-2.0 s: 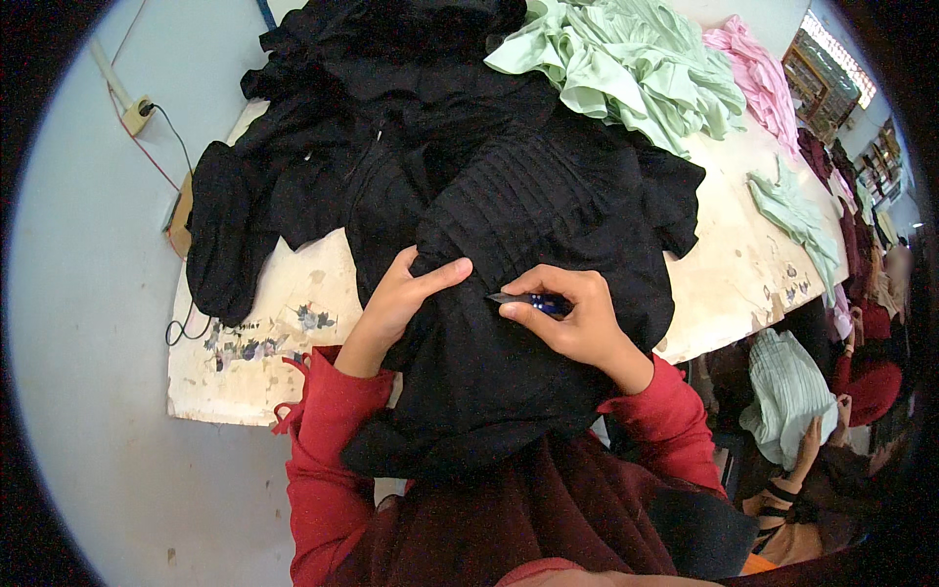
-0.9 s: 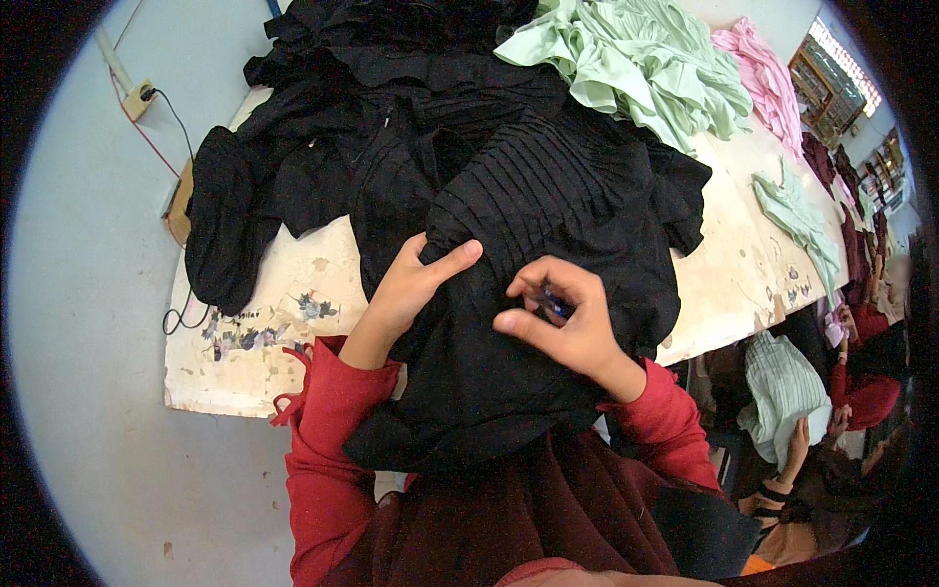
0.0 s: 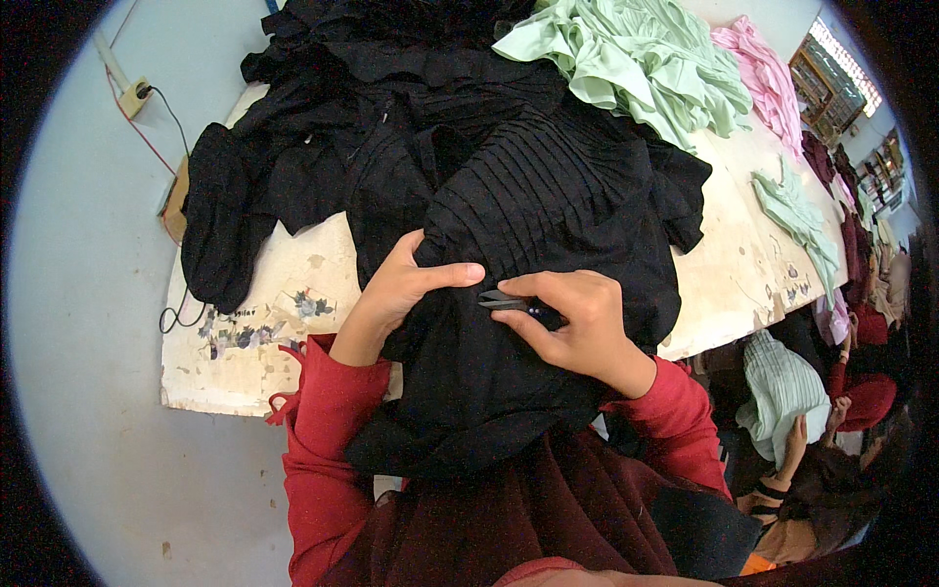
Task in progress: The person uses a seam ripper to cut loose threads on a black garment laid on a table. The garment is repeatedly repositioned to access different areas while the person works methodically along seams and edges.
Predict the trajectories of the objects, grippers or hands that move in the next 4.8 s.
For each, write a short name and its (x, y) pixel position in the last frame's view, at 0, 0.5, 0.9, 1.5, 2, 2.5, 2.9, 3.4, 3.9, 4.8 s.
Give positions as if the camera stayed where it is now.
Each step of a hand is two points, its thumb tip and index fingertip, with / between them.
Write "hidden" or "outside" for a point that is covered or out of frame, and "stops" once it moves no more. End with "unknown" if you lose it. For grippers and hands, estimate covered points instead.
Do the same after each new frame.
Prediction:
black pleated garment: (506, 279) (507, 277) (506, 273) (501, 286) (506, 276) (506, 269) (510, 269) (511, 251) (468, 258) (489, 265)
blue-handled thread snips: (522, 304) (530, 300) (513, 307) (540, 284) (537, 304) (532, 311) (580, 232) (663, 109) (677, 167) (492, 213)
left hand: (479, 276)/(472, 240) (482, 273)/(470, 239) (483, 278)/(472, 235) (486, 273)/(472, 236) (482, 273)/(468, 236) (479, 269)/(464, 237) (469, 255)/(459, 234) (320, 162)/(311, 168) (293, 128)/(244, 87) (463, 252)/(458, 222)
right hand: (503, 315)/(509, 294) (504, 312)/(511, 291) (495, 322)/(502, 300) (503, 305)/(515, 275) (501, 318)/(509, 321) (510, 322)/(515, 294) (543, 234)/(558, 199) (646, 98)/(653, 79) (660, 167)/(672, 141) (495, 223)/(472, 188)

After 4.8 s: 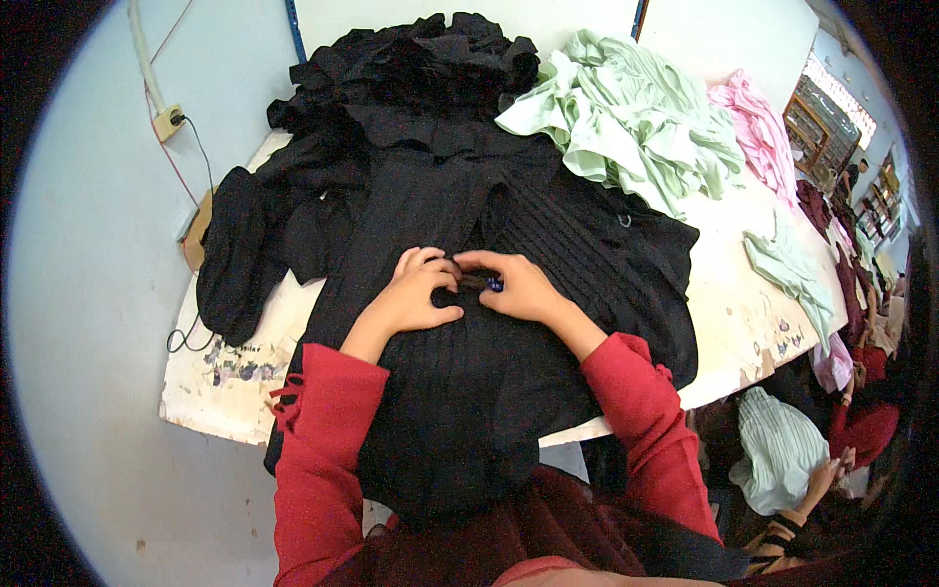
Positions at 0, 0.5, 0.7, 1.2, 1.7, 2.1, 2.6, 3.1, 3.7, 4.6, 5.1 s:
black pleated garment: (477, 330) (471, 319) (469, 322) (465, 317) (464, 317) (464, 317) (458, 320) (456, 318) (454, 320) (463, 326) (455, 316)
blue-handled thread snips: (481, 282) (524, 288) (520, 309) (513, 335) (514, 330) (517, 337) (500, 321) (493, 317) (487, 325) (575, 232) (486, 327)
left hand: (454, 317)/(451, 288) (437, 310)/(431, 304) (434, 333)/(438, 340) (448, 346)/(444, 368) (451, 346)/(453, 362) (445, 340)/(447, 349) (441, 340)/(441, 347) (440, 338)/(438, 347) stops
right hand: (484, 291)/(464, 258) (499, 291)/(505, 277) (502, 310)/(505, 296) (493, 344)/(505, 314) (494, 331)/(503, 317) (478, 345)/(485, 326) (487, 333)/(490, 311) (481, 332)/(480, 313) (482, 338)/(481, 319) (531, 231)/(533, 232) (492, 319)/(469, 307)

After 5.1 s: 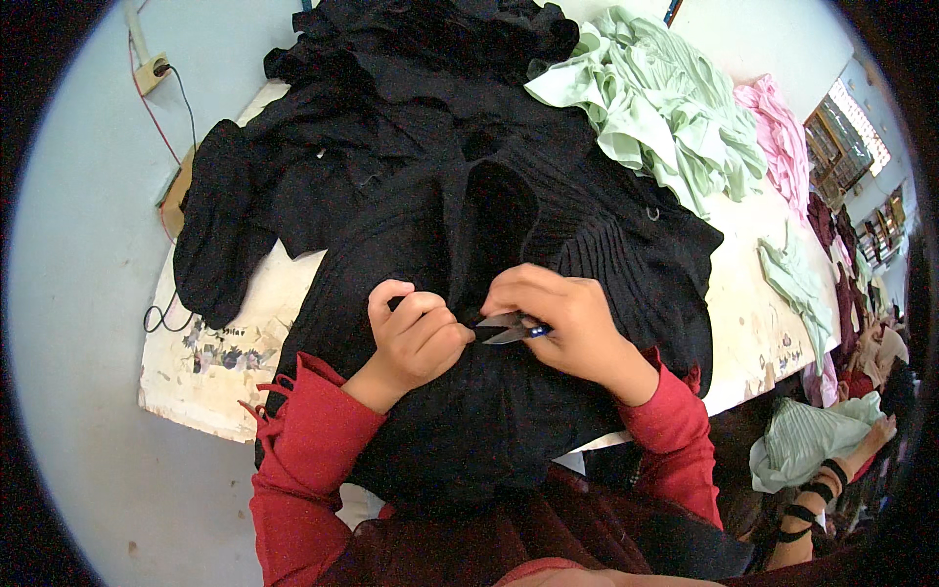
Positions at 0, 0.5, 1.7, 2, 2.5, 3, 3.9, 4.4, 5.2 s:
black pleated garment: (477, 308) (488, 314) (503, 316) (503, 312) (495, 313) (487, 311) stops
blue-handled thread snips: (516, 327) (556, 315) (628, 258) (547, 246) (534, 244) (517, 264) (531, 261) (516, 295) (506, 269)
left hand: (463, 326)/(456, 339) (464, 328)/(460, 339) (468, 334)/(467, 345) (466, 338)/(465, 343) (459, 280)/(444, 247) (448, 279)/(470, 258) (448, 281)/(472, 264) (440, 272)/(461, 269) (441, 265)/(455, 269)
right hand: (522, 318)/(500, 304) (548, 314)/(521, 284) (583, 252)/(585, 229) (516, 248)/(513, 228) (498, 252)/(498, 227) (494, 272)/(498, 245) (500, 271)/(504, 233) (491, 290)/(484, 270) (487, 281)/(491, 258)

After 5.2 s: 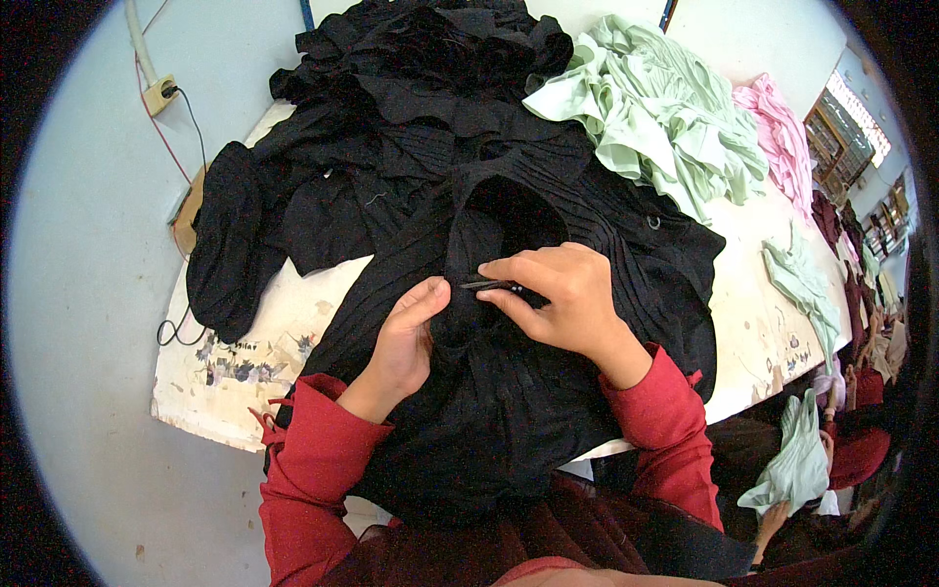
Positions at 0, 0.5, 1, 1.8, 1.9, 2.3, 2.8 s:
blue-handled thread snips: (505, 283) (513, 277) (554, 288) (523, 324) (517, 322) (647, 248) (624, 268)
left hand: (444, 280)/(458, 284) (445, 285)/(461, 286) (459, 322)/(459, 333) (458, 334)/(456, 344) (458, 334)/(456, 344) (454, 330)/(452, 343) (389, 264)/(382, 255)
right hand: (488, 294)/(490, 272) (491, 292)/(494, 261) (532, 290)/(532, 268) (494, 328)/(505, 305) (492, 326)/(503, 304) (616, 245)/(623, 237) (595, 258)/(602, 249)

